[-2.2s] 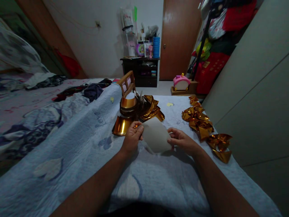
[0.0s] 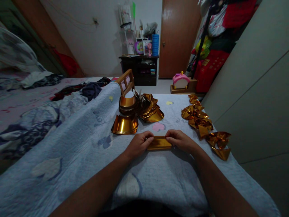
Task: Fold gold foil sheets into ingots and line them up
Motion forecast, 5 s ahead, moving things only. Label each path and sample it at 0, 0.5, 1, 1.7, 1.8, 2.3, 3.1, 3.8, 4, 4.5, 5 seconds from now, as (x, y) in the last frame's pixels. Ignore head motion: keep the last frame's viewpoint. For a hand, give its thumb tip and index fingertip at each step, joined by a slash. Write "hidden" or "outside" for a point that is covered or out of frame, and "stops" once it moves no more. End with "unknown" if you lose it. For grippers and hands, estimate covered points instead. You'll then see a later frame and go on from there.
left hand: (154, 138)/(155, 141) (152, 139)/(152, 140) (151, 137)/(151, 138) (151, 139)/(154, 137) (152, 139)/(154, 137) (155, 134)/(152, 136) (154, 135)/(152, 136) (152, 132)/(152, 136) (152, 132)/(152, 136) (152, 133)/(151, 137) (151, 136)/(151, 139)
right hand: (166, 140)/(167, 141) (166, 140)/(165, 140) (165, 137)/(163, 133) (165, 138)/(162, 134) (165, 138)/(163, 137) (165, 134)/(166, 137) (165, 133)/(166, 137) (165, 134)/(166, 138) stops

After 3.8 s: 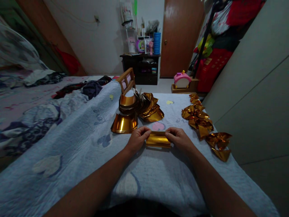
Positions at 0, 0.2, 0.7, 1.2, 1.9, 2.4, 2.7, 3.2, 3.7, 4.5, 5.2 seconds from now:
left hand: (152, 132)/(151, 135) (152, 131)/(151, 135) (151, 132)/(151, 137) (151, 135)/(151, 138) (150, 136)/(151, 136) (151, 137)/(155, 141) (155, 142)/(155, 140) (156, 147)/(158, 141) (157, 151)/(159, 140) stops
right hand: (165, 134)/(165, 138) (164, 134)/(164, 138) (165, 133)/(165, 137) (164, 135)/(164, 137) (164, 135)/(164, 137) (165, 135)/(165, 134) (165, 135)/(164, 134) (165, 136)/(164, 135) (165, 136)/(164, 137) (167, 136)/(165, 137) (160, 144)/(159, 142)

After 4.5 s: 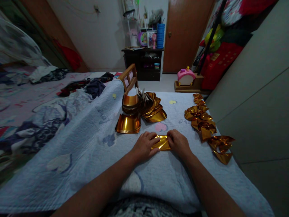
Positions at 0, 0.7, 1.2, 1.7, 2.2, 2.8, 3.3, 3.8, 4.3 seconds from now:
left hand: (159, 150)/(161, 140) (159, 150)/(161, 139) (156, 149)/(161, 139) (154, 149)/(160, 139) (152, 148)/(159, 138) (152, 148)/(158, 141) (156, 143)/(158, 141) stops
right hand: (169, 137)/(167, 137) (162, 144)/(161, 142) (159, 146)/(162, 142) (167, 146)/(168, 141) (176, 143)/(173, 136) (175, 130)/(173, 131) (172, 126)/(170, 126) stops

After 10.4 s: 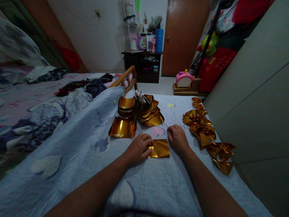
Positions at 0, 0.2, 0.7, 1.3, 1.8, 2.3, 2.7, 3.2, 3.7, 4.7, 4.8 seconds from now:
gold foil sheet with white back: (158, 148) (158, 149) (158, 148) (159, 147) (157, 146) (158, 146) (157, 144) stops
left hand: (152, 150)/(154, 147) (152, 150)/(154, 147) (152, 150)/(155, 146) (152, 148)/(156, 143) (152, 147)/(155, 147) (155, 155)/(155, 151) (157, 151)/(154, 152) (152, 148)/(148, 151) (154, 149)/(153, 150) (151, 146)/(149, 149) (152, 145)/(149, 149)
right hand: (170, 132)/(167, 132) (169, 133)/(167, 132) (169, 133)/(167, 132) (169, 132)/(166, 132) (161, 140)/(160, 138) (162, 138)/(161, 138) (161, 148)/(158, 144) (161, 146)/(161, 150) (162, 148)/(161, 150) (165, 146)/(166, 147) (165, 145)/(166, 148)

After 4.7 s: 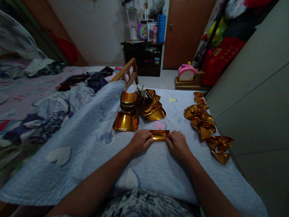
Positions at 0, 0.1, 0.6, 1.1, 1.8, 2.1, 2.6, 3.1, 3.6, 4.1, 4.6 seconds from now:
left hand: (154, 139)/(152, 141) (154, 138)/(151, 142) (153, 138)/(150, 141) (153, 137)/(151, 140) (152, 138)/(151, 137) (156, 141)/(158, 141) (157, 144)/(157, 142) (155, 141)/(158, 141) (151, 138)/(152, 139) stops
right hand: (167, 139)/(167, 140) (167, 139)/(167, 140) (167, 137)/(168, 140) (167, 137)/(169, 140) (168, 138)/(170, 139) (168, 138)/(170, 136) (171, 136)/(170, 136) (160, 139)/(158, 142) (157, 138)/(158, 139) (156, 138)/(157, 139) (156, 138)/(158, 136)

